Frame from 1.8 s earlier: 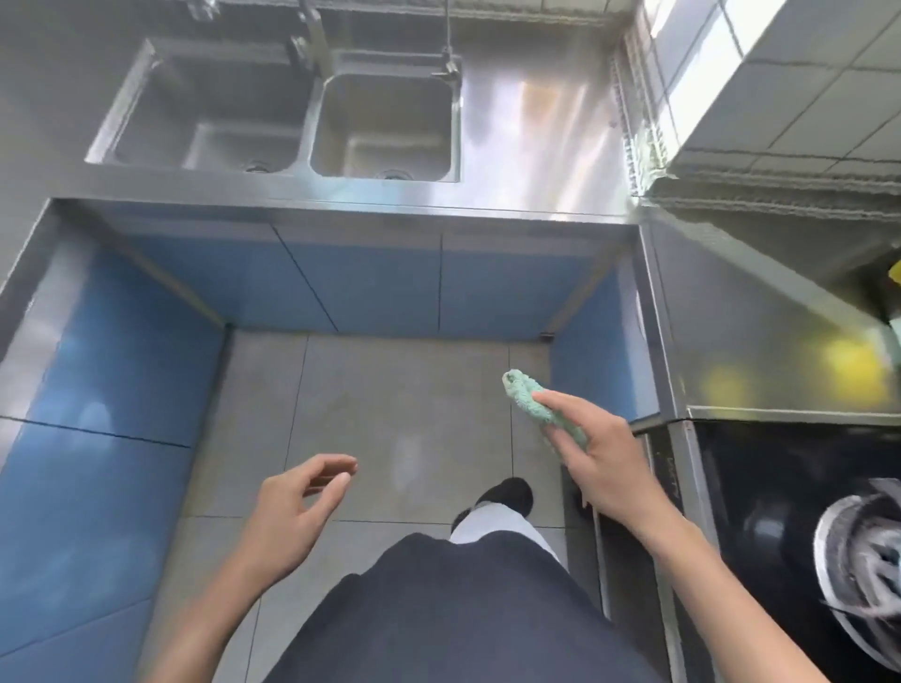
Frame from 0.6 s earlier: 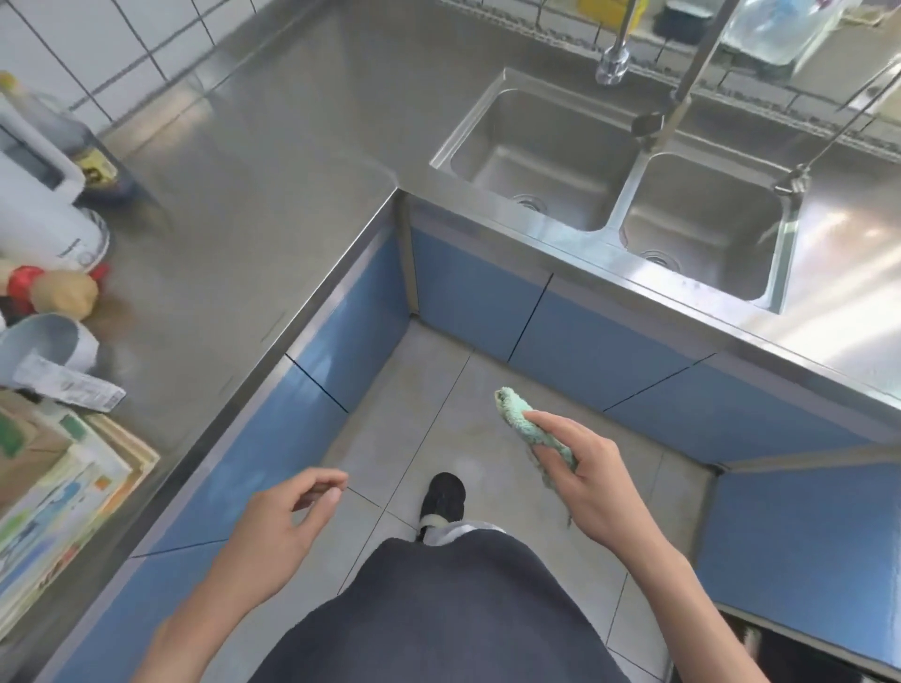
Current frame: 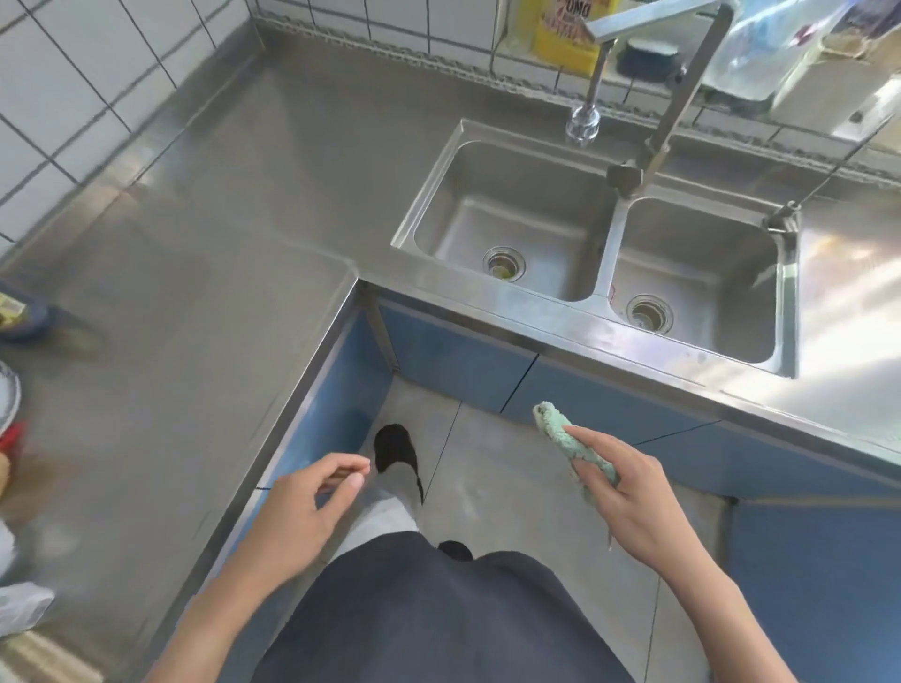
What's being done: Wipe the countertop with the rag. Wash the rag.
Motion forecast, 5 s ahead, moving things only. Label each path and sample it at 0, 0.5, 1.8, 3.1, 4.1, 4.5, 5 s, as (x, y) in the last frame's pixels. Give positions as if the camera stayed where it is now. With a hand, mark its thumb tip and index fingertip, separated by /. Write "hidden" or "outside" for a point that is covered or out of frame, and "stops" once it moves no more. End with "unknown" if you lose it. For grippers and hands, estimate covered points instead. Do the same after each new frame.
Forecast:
green rag: (569, 438) (551, 287) (533, 196) (534, 197) (557, 212) (549, 203) (570, 201)
metal faucet lever handle: (624, 177) (624, 177) (624, 177) (634, 130) (651, 60) stops
left hand: (357, 480)/(373, 470) (376, 284)/(389, 281) (530, 170)/(526, 183) (528, 193)/(536, 184) (550, 199)/(559, 195) (535, 203)/(546, 194) (564, 155)/(581, 185)
right hand: (580, 465)/(563, 433) (553, 299)/(548, 277) (538, 177)/(539, 185) (624, 179)/(624, 198) (594, 199)/(578, 210) (586, 192)/(580, 185) (596, 187)/(593, 190)

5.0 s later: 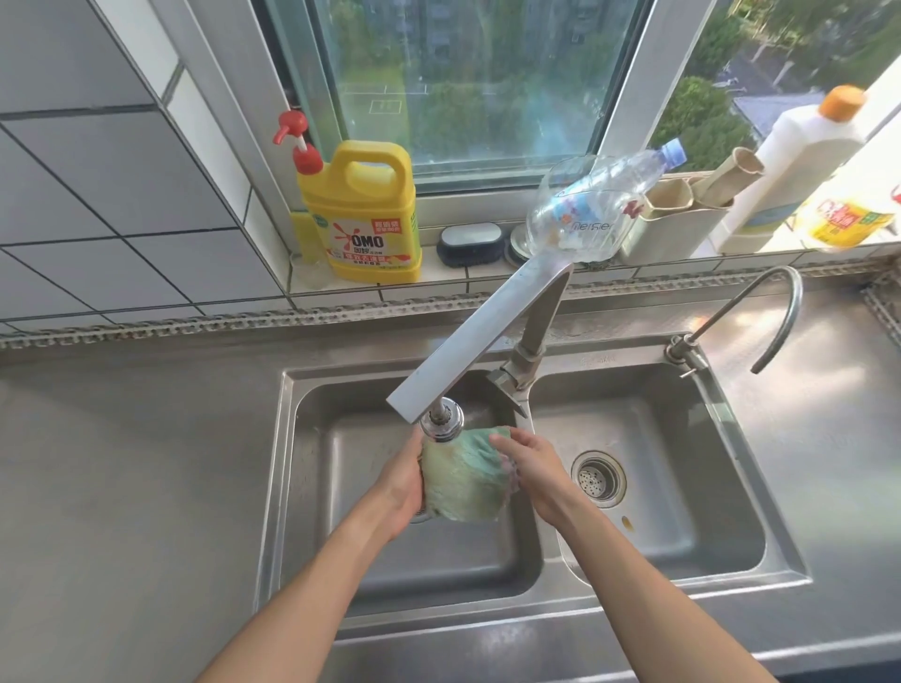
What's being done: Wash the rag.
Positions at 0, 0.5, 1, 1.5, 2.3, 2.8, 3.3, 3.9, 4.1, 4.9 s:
green rag: (466, 473) (485, 470) (466, 459) (424, 455) (459, 437) (474, 450) (428, 462) (454, 470) (468, 453) (465, 455)
left hand: (433, 419)/(470, 440) (422, 407)/(473, 444) (395, 412)/(450, 429) (352, 416)/(405, 429) (394, 395)/(437, 403) (405, 414)/(457, 425) (432, 469)/(410, 451) (456, 434)/(462, 443) (455, 424)/(469, 428) (420, 404)/(443, 413)
right hand: (489, 440)/(486, 438) (509, 453)/(507, 432) (487, 436)/(488, 415) (441, 431)/(444, 411) (483, 415)/(479, 391) (485, 445)/(484, 401) (443, 446)/(432, 437) (467, 431)/(469, 419) (474, 421)/(461, 439) (455, 410)/(442, 429)

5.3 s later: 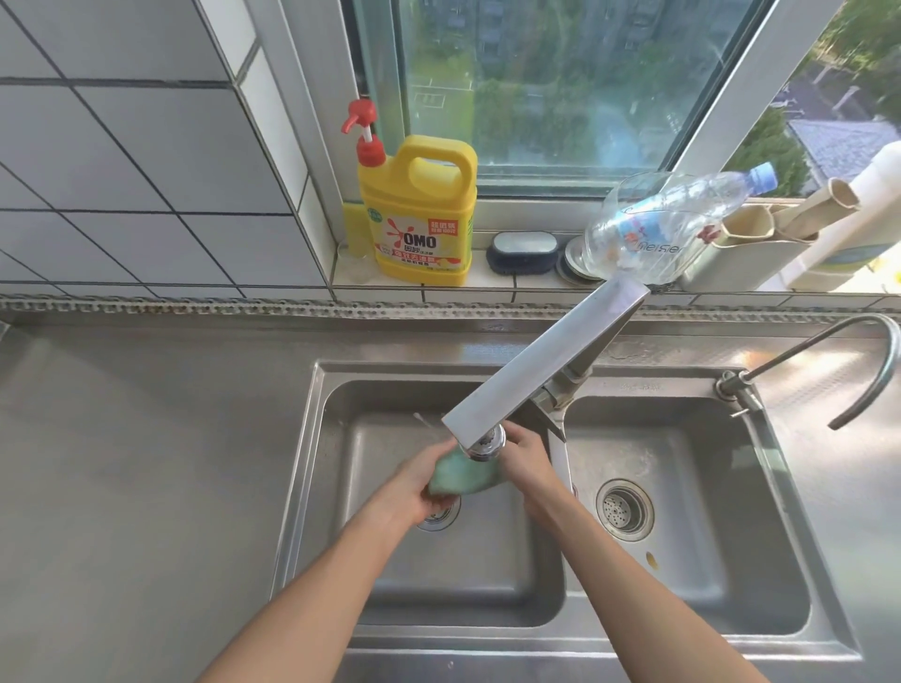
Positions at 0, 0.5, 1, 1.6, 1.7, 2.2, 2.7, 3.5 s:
green rag: (465, 472) (443, 453) (453, 442) (476, 483) (463, 481) (462, 484) (472, 491) (427, 505)
left hand: (465, 443)/(463, 450) (418, 429)/(424, 435) (447, 425)/(454, 426) (481, 435)/(487, 451) (467, 437)/(471, 443) (454, 441)/(463, 442) (476, 441)/(478, 448) (419, 502)/(403, 494)
right hand: (474, 437)/(471, 427) (468, 439)/(462, 432) (483, 429)/(478, 427) (464, 435)/(472, 446) (463, 452)/(464, 459) (467, 459)/(463, 462) (471, 452)/(476, 465) (418, 496)/(433, 490)

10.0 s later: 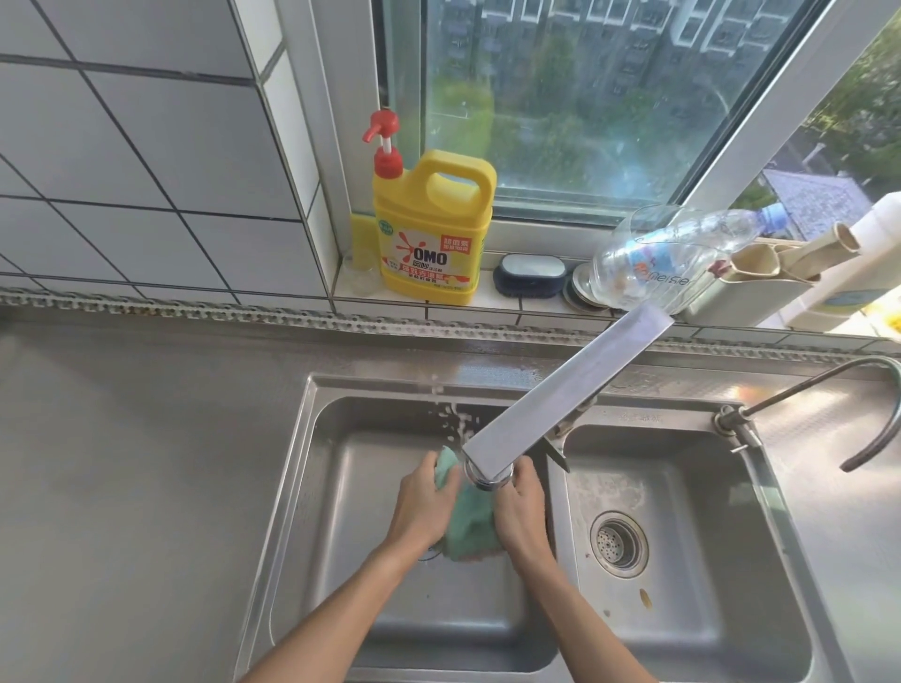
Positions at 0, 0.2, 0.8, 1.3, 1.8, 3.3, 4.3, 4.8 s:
green rag: (469, 514) (458, 527) (496, 522) (476, 515) (487, 510) (486, 527) (479, 524) (480, 530)
left hand: (456, 471)/(453, 476) (463, 456)/(475, 475) (498, 467)/(506, 481) (473, 461)/(487, 468) (489, 460)/(496, 482) (492, 461)/(501, 477) (465, 475)/(474, 510) (479, 513)/(480, 500)
right hand: (491, 463)/(493, 474) (467, 485)/(460, 495) (492, 452)/(498, 469) (479, 470)/(483, 483) (483, 455)/(492, 467) (488, 465)/(489, 482) (489, 459)/(491, 476) (479, 466)/(469, 480)

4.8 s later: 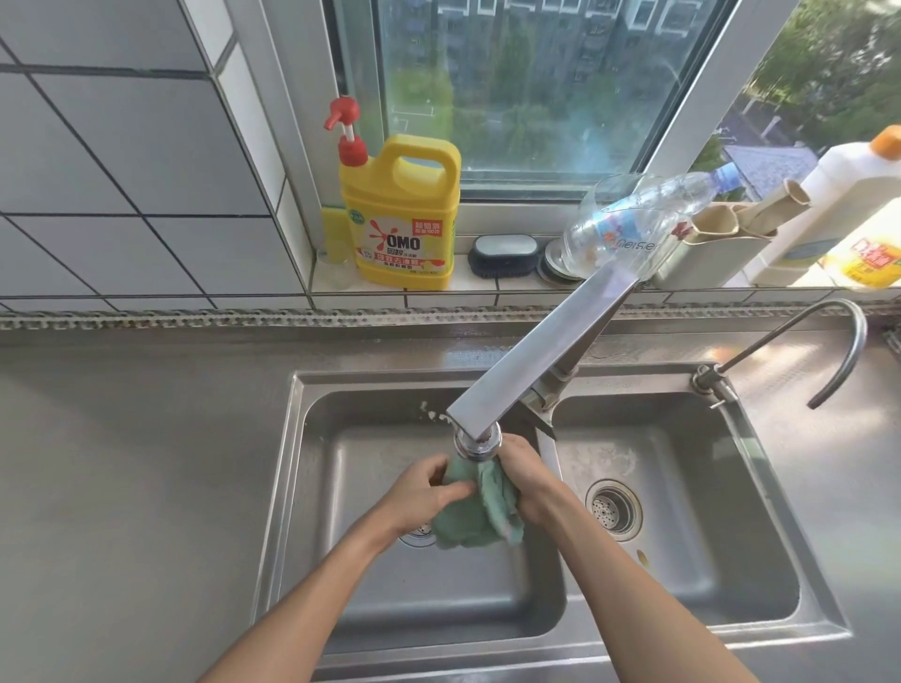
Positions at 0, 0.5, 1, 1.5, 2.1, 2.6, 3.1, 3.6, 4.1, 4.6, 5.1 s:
green rag: (476, 504) (447, 489) (456, 496) (478, 497) (463, 512) (481, 500) (477, 489) (465, 507) (469, 498) (459, 482) (456, 474)
left hand: (474, 487)/(474, 476) (443, 440)/(444, 449) (460, 425)/(466, 440) (486, 435)/(489, 438) (447, 439)/(462, 438) (474, 435)/(480, 436) (482, 444)/(483, 442) (479, 435)/(482, 445) (451, 470)/(443, 465) (471, 459)/(466, 446) (463, 428)/(466, 434)
right hand: (470, 442)/(461, 457) (462, 457)/(437, 466) (466, 435)/(479, 436) (484, 419)/(489, 437) (461, 447)/(460, 450) (481, 432)/(485, 444) (490, 427)/(495, 443) (477, 446)/(474, 456) (460, 456)/(465, 464) (472, 442)/(466, 450) (467, 448)/(468, 461)

